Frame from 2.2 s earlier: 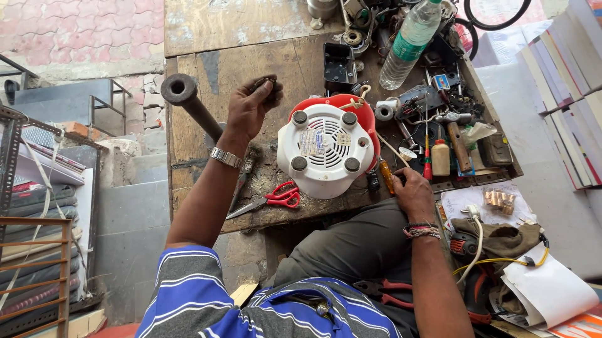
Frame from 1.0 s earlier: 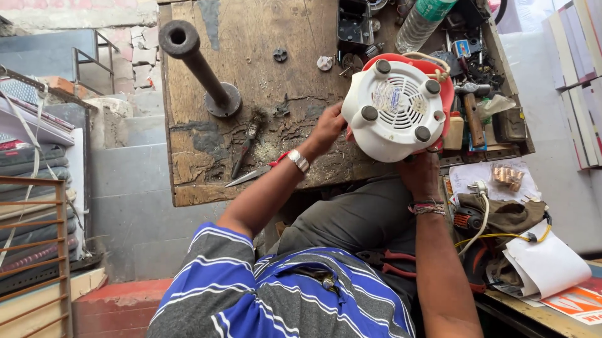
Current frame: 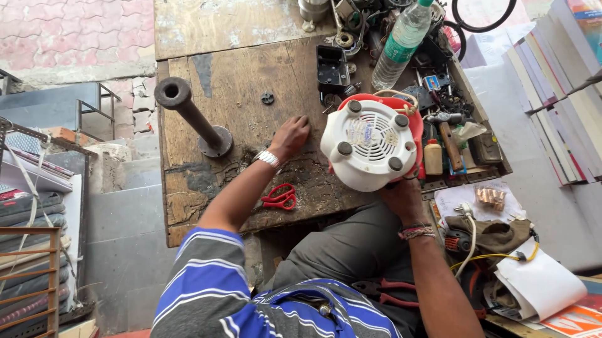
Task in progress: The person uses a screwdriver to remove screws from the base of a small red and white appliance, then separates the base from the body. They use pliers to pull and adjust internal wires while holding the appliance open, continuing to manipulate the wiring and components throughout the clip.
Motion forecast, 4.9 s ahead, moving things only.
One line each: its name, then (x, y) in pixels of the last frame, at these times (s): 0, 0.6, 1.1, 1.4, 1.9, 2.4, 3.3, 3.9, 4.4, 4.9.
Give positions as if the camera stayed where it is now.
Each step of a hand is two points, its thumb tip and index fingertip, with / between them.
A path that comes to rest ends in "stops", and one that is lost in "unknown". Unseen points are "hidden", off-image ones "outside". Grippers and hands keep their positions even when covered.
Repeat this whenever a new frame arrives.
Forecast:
red appliance body with motor and wires: (386, 134) (365, 129) (374, 134) stops
white vented base cover with rubber feet: (370, 142) (340, 136) (336, 138) (336, 138) (333, 135) (324, 124) (322, 104) (329, 120) (326, 118) (325, 124)
small metal screw: hidden hidden hidden hidden (373, 204) (374, 201) (391, 193) (400, 185) (373, 140) (354, 105)
left hand: (313, 124)/(314, 118) (293, 130)/(293, 126) (323, 208)/(321, 202) (334, 216)/(333, 207) (330, 190)/(339, 158) (313, 152)/(326, 130) (303, 130)/(310, 112) (318, 173)/(341, 132) (368, 145)/(379, 126) (353, 109)/(356, 107)
right hand: (369, 179)/(379, 159) (348, 177)/(362, 163) (333, 220)/(331, 207) (334, 221)/(333, 209) (376, 212)/(379, 195) (377, 207)/(380, 192) (391, 198)/(396, 186) (400, 190)/(405, 178) (374, 144)/(392, 139) (405, 151)/(413, 147)

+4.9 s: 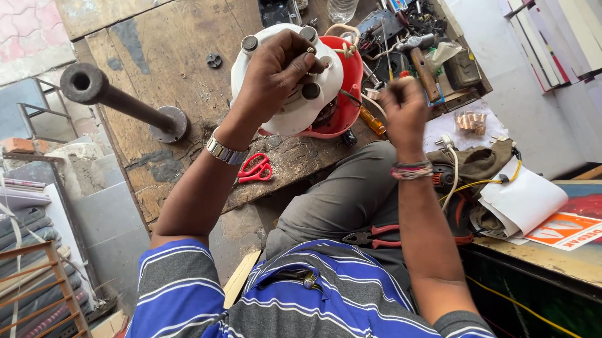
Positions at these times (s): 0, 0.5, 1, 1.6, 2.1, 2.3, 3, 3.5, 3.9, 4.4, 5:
white vented base cover with rubber feet: (286, 77) (292, 78) (293, 84) (277, 105) (274, 103) (274, 100) (278, 89) (284, 87) (288, 84) (291, 80) (283, 86)
red-handled pliers: (378, 238) (378, 238) (378, 238) (378, 238) (378, 238) (378, 238) (378, 238) (384, 250) (392, 258) (375, 228) (359, 215)
small metal screw: (310, 50) (317, 51) (323, 67) (296, 107) (291, 101) (289, 97) (300, 81) (308, 78) (315, 74) (317, 64) (310, 73)
left hand: (311, 55)/(314, 51) (316, 55)/(319, 52) (325, 72)/(323, 66) (300, 112)/(304, 105) (294, 107)/(300, 100) (293, 103)/(298, 96) (302, 87)/(305, 82) (312, 83)/(312, 79) (317, 79)/(318, 71) (320, 72)/(322, 65) (312, 78)/(316, 74)
right hand: (378, 89)/(386, 83) (324, 153)/(324, 142) (358, 140)/(363, 128) (353, 148)/(361, 142) (347, 140)/(357, 131) (356, 135)/(364, 123) (344, 208)/(356, 201) (400, 269)/(398, 240) (407, 273)/(409, 270) (375, 240)/(377, 215) (360, 198)/(352, 195)

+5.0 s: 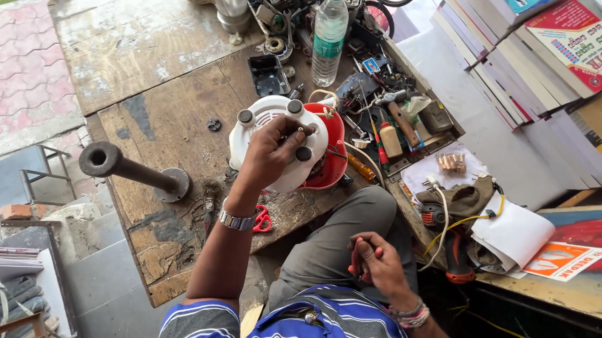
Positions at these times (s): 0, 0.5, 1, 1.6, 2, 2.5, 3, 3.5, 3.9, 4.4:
red appliance body with motor and wires: (322, 148) (322, 148) (322, 148) (322, 148) (322, 148) (322, 148) (322, 148) (305, 164) (306, 163) (305, 159)
white vented base cover with rubber feet: (277, 141) (283, 136) (286, 135) (285, 135) (284, 135) (293, 119) (290, 127) (284, 139) stops
red-handled pliers: (359, 259) (397, 104) (352, 105) (343, 110) (375, 145) (313, 177) (296, 173) (308, 191) (297, 186) (288, 186)
small metal screw: (301, 130) (312, 124) (315, 122) (312, 122) hidden hidden hidden hidden hidden hidden
left hand: (303, 134)/(307, 130) (309, 128)/(315, 119) (309, 125)/(317, 121) (310, 123)/(317, 119) (319, 153)/(320, 119) (283, 172)/(301, 118) (278, 180)/(291, 133) (272, 194)/(284, 150) (275, 199)/(284, 154) (282, 198)/(287, 154)
right hand: (359, 241)/(351, 238) (470, 88)/(472, 40) (412, 74)/(424, 15) (398, 84)/(405, 29) (432, 130)/(433, 94) (380, 151)/(373, 127) (355, 170)/(339, 150) (341, 203)/(327, 195) (328, 203)/(320, 196) (312, 209)/(303, 202)

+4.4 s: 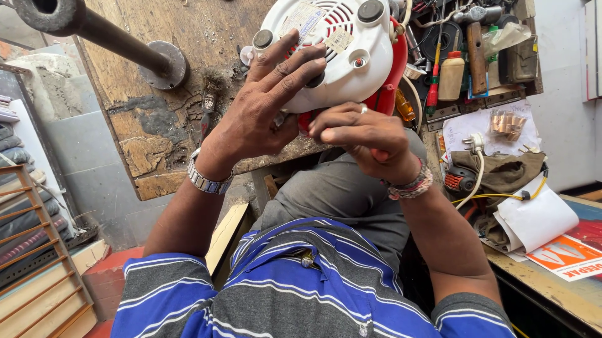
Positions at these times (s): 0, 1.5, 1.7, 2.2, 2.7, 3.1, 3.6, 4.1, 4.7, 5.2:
red appliance body with motor and wires: (359, 86) (366, 85) (372, 73) (363, 64) (348, 54) (351, 51) (347, 52) (356, 92) stops
white vented base cover with rubber feet: (325, 43) (323, 29) (330, 17) (321, 12) outside outside outside (330, 25) stops
red-handled pliers: (343, 136) (485, 135) (475, 131) stops
black-handled screwdriver: (381, 121) (381, 121) (409, 106) (482, 69) (573, 116) (595, 134) (559, 157) (426, 168) (406, 157) (398, 152)
left hand: (297, 117)/(321, 65) (287, 97)/(319, 38) (304, 86)/(321, 16) (309, 70)/(298, 5) (281, 28)/outside (300, 8)/outside outside (304, 49)/(295, 15) (301, 51)/(296, 8) (310, 46)/(301, 9)
right hand: (335, 143)/(329, 135) (416, 101)/(424, 94) (361, 115)/(370, 96) (464, 83)/(485, 64) (541, 117)/(601, 90) (552, 114)/(579, 94) (507, 147)/outside (411, 167)/(433, 144) (389, 159)/(422, 139) (382, 154)/(417, 134)

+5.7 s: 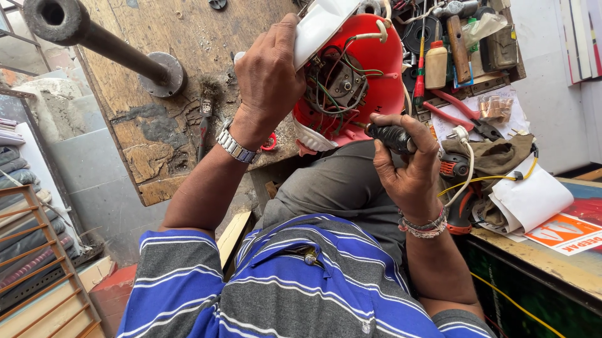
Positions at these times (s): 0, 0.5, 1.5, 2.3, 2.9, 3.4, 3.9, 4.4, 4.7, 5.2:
red appliance body with motor and wires: (348, 83) (348, 78) (325, 45) (333, 51) (339, 50) (341, 55) (340, 52) stops
white vented base cover with rubber feet: (322, 26) (321, 19) outside (270, 22) (281, 21) (286, 68) (286, 65) (286, 63) stops
black-handled screwdriver: (388, 135) (371, 129) (351, 76) (426, 60) (449, 50) (427, 27) (408, 29) (403, 31) (399, 32) (403, 24)
left hand: (301, 49)/(290, 13) (290, 46)/(289, 10) (289, 12)/outside (297, 62)/(266, 1) (298, 94)/(293, 79) (321, 105)/(317, 109) (322, 103)/(317, 106) stops
right hand: (373, 142)/(402, 120) (357, 135)/(375, 108) (341, 90)/(348, 39) (405, 68)/(447, 19) (420, 59)/(473, 12) (407, 38)/outside (393, 44)/outside (391, 48)/outside (383, 47)/outside (378, 34)/outside

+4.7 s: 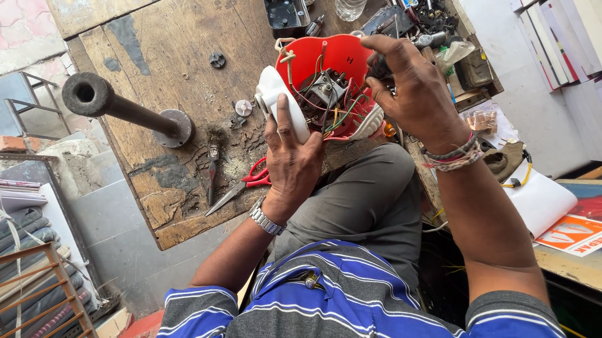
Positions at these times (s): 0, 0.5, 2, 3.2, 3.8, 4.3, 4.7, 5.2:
black-handled screwdriver: (378, 68) (380, 60) (365, 55) (370, 57) (370, 54) (366, 64) (370, 60) (369, 59)
left hand: (317, 135)/(313, 136) (315, 135)/(312, 136) (317, 129)/(307, 125) (319, 131)/(309, 131) (320, 130)/(312, 124) stops
right hand: (367, 81)/(368, 39) (361, 71)/(375, 21) (350, 71)/(354, 22) (353, 72)/(356, 30) (355, 67)/(364, 18) (352, 75)/(349, 36) (352, 73)/(356, 31) (352, 73)/(361, 29)

